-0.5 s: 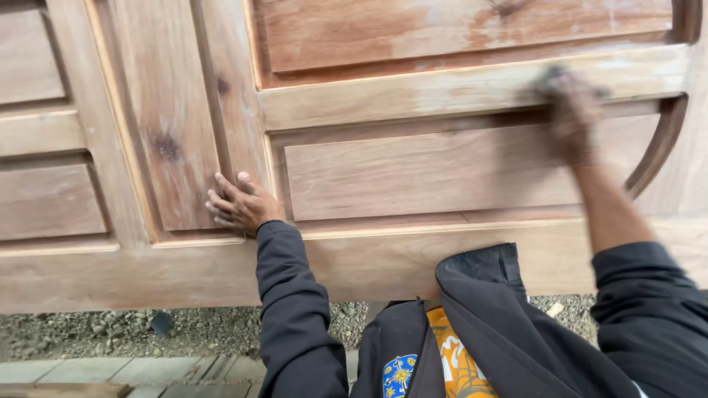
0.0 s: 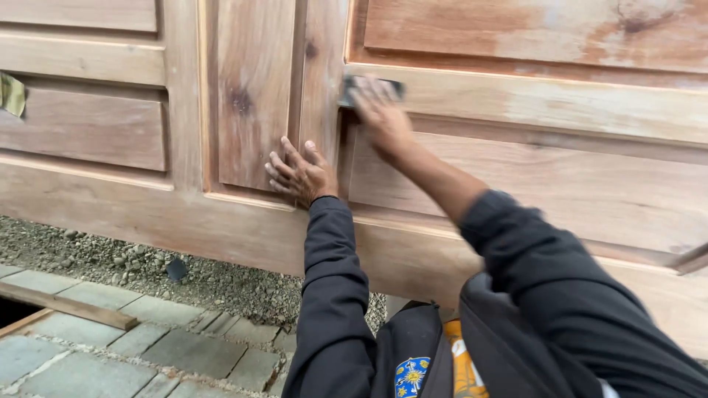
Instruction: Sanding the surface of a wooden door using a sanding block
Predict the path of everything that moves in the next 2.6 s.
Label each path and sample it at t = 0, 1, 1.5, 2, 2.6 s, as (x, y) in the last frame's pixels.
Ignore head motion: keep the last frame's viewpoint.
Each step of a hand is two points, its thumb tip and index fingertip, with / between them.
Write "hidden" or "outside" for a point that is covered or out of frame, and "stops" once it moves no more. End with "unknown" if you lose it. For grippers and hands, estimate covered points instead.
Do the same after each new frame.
dark sanding block: (372, 92) outside outside outside (438, 81)
right hand: (377, 112)/(359, 91) outside outside outside (434, 95)/(413, 80)

